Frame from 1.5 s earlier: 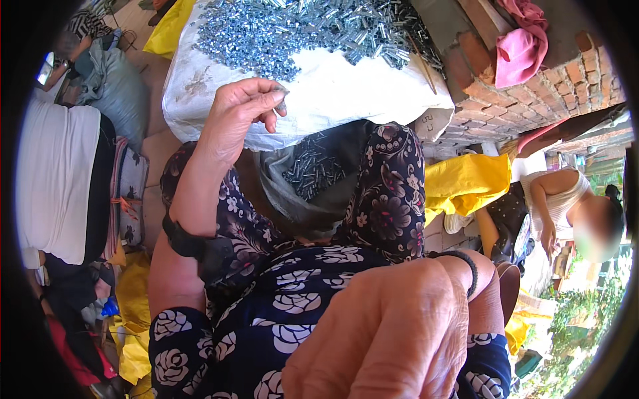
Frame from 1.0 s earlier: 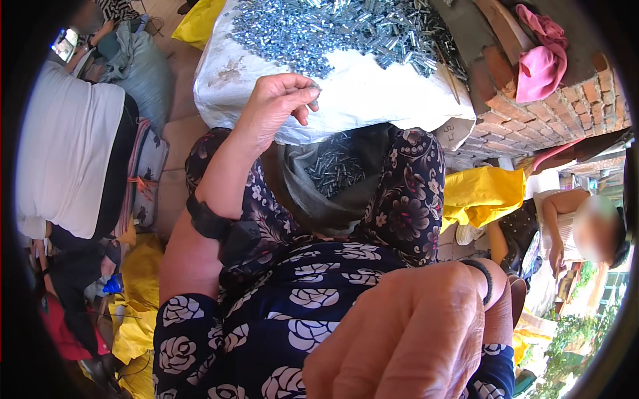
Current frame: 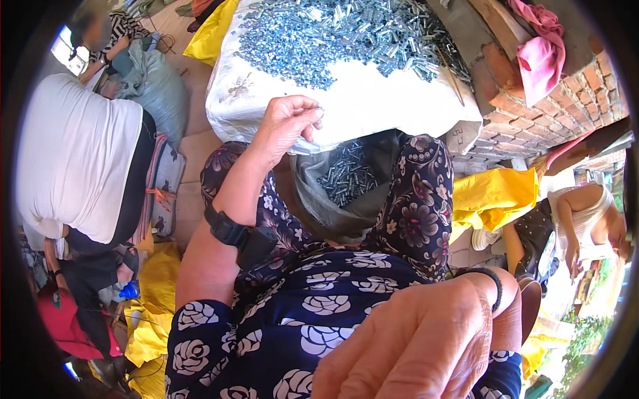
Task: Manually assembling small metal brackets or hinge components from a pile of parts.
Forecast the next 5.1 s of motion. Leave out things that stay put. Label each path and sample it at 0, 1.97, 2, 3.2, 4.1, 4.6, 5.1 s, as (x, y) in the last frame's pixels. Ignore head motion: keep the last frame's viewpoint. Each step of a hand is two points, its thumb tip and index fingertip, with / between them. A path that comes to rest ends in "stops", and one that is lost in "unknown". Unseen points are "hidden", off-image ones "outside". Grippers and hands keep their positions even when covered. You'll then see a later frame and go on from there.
crumpled white tissue: hidden hidden hidden (376, 397) hidden hidden (304, 186)
left hand: (323, 111)/(324, 112) (324, 113)/(326, 116) (325, 113)/(327, 115) (340, 118)/(341, 115) (335, 122)/(337, 114) (340, 123)/(340, 117) (331, 123)/(330, 116)
right hand: outside outside outside (475, 375)/(375, 375) outside outside (335, 174)/(313, 156)

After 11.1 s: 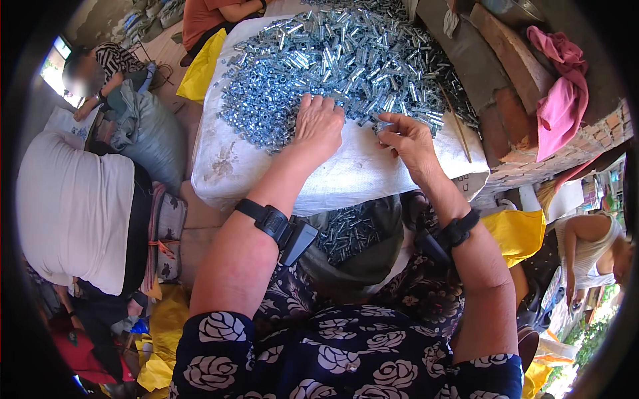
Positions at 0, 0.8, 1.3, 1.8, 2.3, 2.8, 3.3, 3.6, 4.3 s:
small silver metal sleeve: (382, 125) (366, 141) (379, 143) (371, 140) (375, 140) (374, 147) (376, 174) (372, 212) hidden
left hand: (334, 121)/(333, 117) (353, 138)/(355, 131) (360, 141)/(359, 135) (363, 140)/(362, 132) (367, 140)/(364, 134) (367, 148)/(367, 143) (371, 183)/(374, 174) (358, 175)/(358, 172) (338, 129)/(339, 126)
right hand: (384, 136)/(380, 122) (373, 155)/(370, 139) (384, 143)/(382, 132) (387, 141)/(385, 136) (389, 141)/(388, 137) (389, 145)/(385, 142) (391, 170)/(384, 166) (381, 200)/(376, 194) (388, 136)/(390, 122)

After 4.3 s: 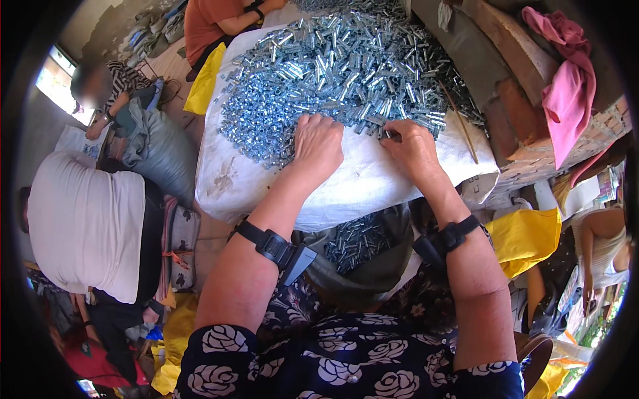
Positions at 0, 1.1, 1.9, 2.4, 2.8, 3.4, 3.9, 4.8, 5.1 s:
small silver metal sleeve: (387, 133) (365, 159) (364, 160) (365, 158) (365, 154) (362, 155) (359, 163) hidden hidden
left hand: (335, 138)/(337, 135) (350, 151)/(352, 145) (349, 153)/(353, 149) (350, 152)/(355, 149) (350, 153)/(355, 149) (349, 153)/(354, 151) (349, 162)/(354, 157) (336, 149)/(334, 145) (341, 143)/(338, 142)
right hand: (387, 142)/(389, 127) (378, 164)/(375, 157) (378, 165)/(373, 158) (380, 156)/(378, 148) (382, 156)/(381, 147) (375, 162)/(378, 154) (371, 168)/(373, 160) (383, 172)/(380, 162) (391, 128)/(390, 117)

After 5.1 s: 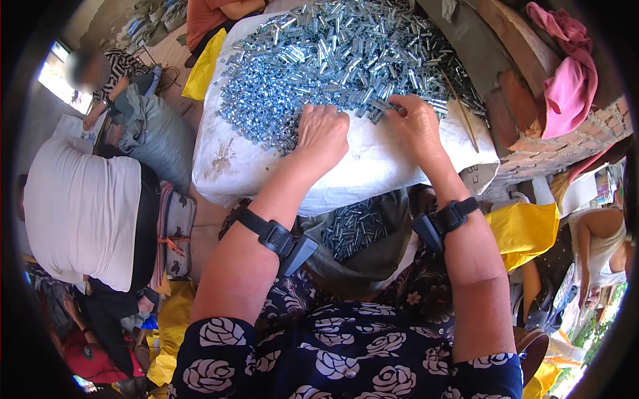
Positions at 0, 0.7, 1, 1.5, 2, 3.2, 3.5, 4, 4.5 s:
small silver metal sleeve: (394, 108) (383, 116) (365, 136) (365, 137) (364, 134) (362, 161) (364, 213) hidden hidden
left hand: (341, 127)/(339, 126) (348, 128)/(346, 127) (360, 141)/(361, 138) (352, 141)/(353, 133) (352, 136)/(354, 129) (357, 164)/(359, 155) (349, 194)/(351, 190) (325, 123)/(327, 117) (328, 123)/(332, 119)
right hand: (392, 113)/(392, 102) (391, 125)/(390, 119) (366, 151)/(365, 123) (378, 133)/(381, 129) (380, 135)/(382, 130) (375, 159)/(374, 154) (367, 195)/(365, 192) (381, 124)/(370, 111) (382, 128)/(380, 115)

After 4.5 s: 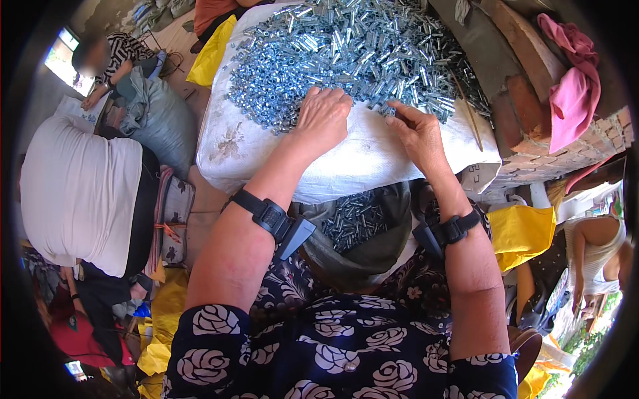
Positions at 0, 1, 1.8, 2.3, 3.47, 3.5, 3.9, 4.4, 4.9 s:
small silver metal sleeve: (387, 112) (372, 127) (376, 146) (376, 196) hidden hidden hidden hidden hidden
small silver metal sleeve: hidden hidden hidden hidden (399, 114) (400, 114) (382, 117) (370, 133) (372, 128)
left hand: (338, 113)/(342, 109) (365, 127)/(367, 122) (369, 152)/(374, 140) (370, 203)/(377, 195) (341, 113)/(345, 107) (344, 114)/(347, 107) (359, 119)/(363, 113) (363, 133)/(366, 126) (364, 134)/(365, 125)
right hand: (391, 121)/(390, 109) (384, 134)/(378, 128) (390, 142)/(385, 139) (382, 186)/(379, 185) (398, 117)/(397, 108) (398, 117)/(397, 108) (395, 131)/(391, 120) (370, 149)/(367, 120) (383, 129)/(383, 123)

